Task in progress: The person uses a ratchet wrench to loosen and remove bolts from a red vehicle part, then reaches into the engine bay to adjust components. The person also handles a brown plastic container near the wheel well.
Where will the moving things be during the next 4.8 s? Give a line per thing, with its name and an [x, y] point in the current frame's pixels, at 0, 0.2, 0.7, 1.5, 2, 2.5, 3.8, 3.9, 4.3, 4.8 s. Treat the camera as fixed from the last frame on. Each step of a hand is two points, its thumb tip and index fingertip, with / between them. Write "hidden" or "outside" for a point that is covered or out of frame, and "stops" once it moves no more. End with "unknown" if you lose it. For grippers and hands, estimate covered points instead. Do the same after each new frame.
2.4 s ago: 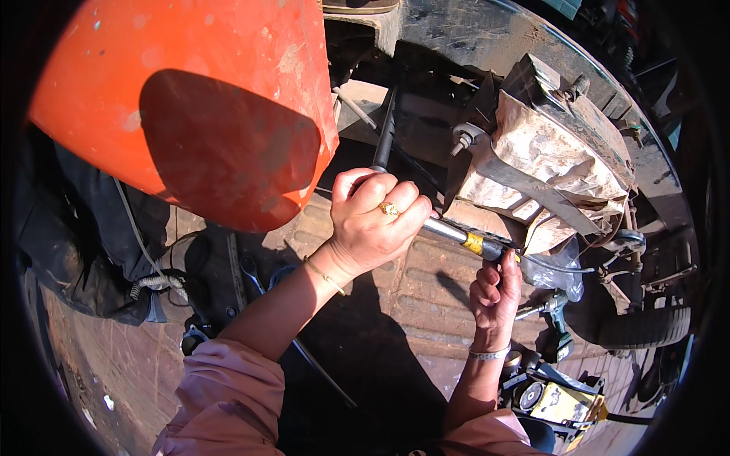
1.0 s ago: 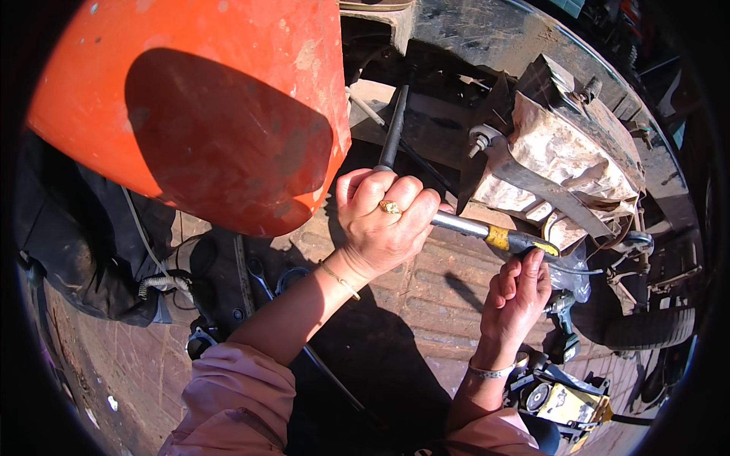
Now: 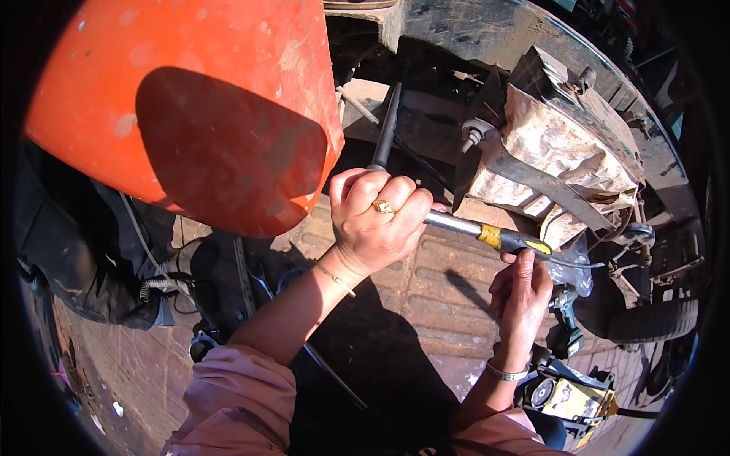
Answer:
ratchet wrench with yellow-black handle and extension bar: [453, 223] [445, 227] [439, 234] [424, 244] [415, 250] [413, 250] [428, 243] stops
left hand: [429, 203]/[423, 198] [427, 203]/[418, 205] [416, 212]/[417, 213] [402, 212]/[407, 219] [397, 221]/[402, 225] [396, 222]/[403, 223] [412, 214]/[408, 220] [412, 216]/[408, 221] [409, 215]/[409, 218] [410, 216]/[413, 216]
right hand: [523, 246]/[510, 261] [534, 261]/[528, 278] [450, 251]/[479, 242] [413, 255]/[444, 253] [393, 254]/[423, 253] [386, 249]/[414, 250] [426, 252]/[444, 247] [429, 252]/[446, 247] [441, 254]/[454, 247] [442, 253]/[456, 247]

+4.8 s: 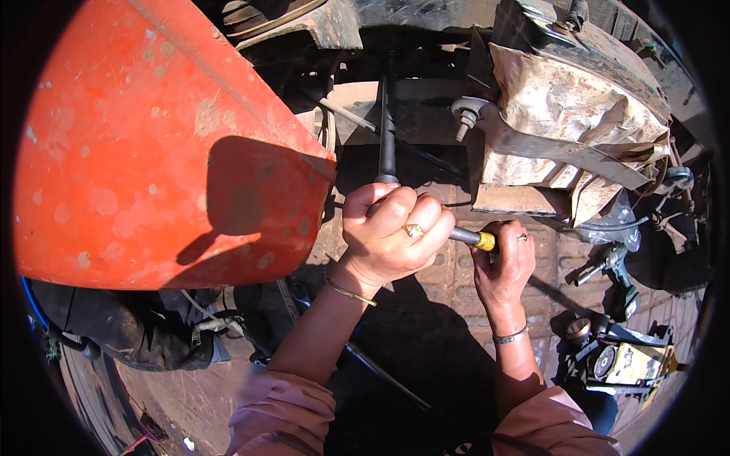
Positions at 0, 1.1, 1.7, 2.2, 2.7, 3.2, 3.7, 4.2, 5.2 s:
ratchet wrench with yellow-black handle and extension bar: [459, 234] [456, 231] [456, 230] [454, 228] [454, 228] [451, 230] [449, 232] [450, 234] [472, 227]
left hand: [429, 217]/[432, 217] [429, 215]/[429, 217] [427, 217]/[431, 214] [426, 214]/[428, 212] [428, 210]/[427, 212] [429, 210]/[429, 215] [427, 217]/[430, 215] [422, 223]/[434, 210] [525, 401]/[539, 387]
right hand: [476, 243]/[488, 235] [484, 241]/[496, 231] [484, 241]/[495, 232] [482, 240]/[493, 230] [480, 239]/[491, 229] [467, 242]/[482, 231] [459, 242]/[474, 229] [457, 247]/[478, 213] [547, 396]/[547, 379]

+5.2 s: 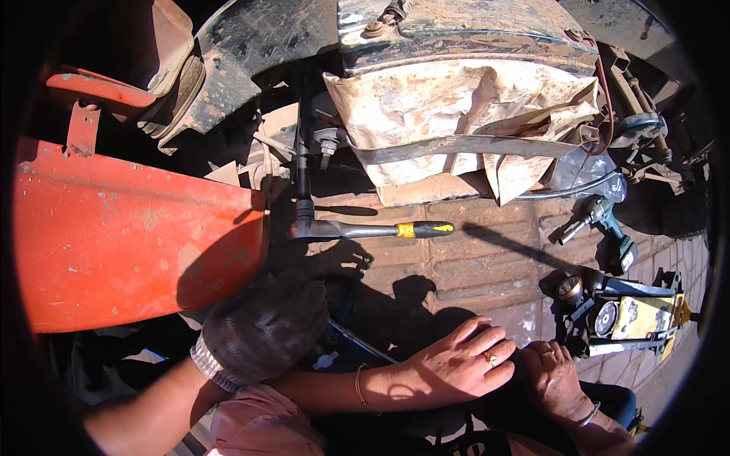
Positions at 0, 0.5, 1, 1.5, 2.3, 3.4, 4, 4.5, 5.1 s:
left hand: [490, 376]/[502, 363] [460, 421]/[467, 408] outside outside [400, 24]/[348, 23] [342, 95]/[344, 120] [348, 100]/[349, 120] stops
right hand: [528, 366]/[524, 350] [480, 406]/[478, 398] outside [628, 427]/[634, 414] outside/[610, 17] [608, 13]/[617, 39] stops

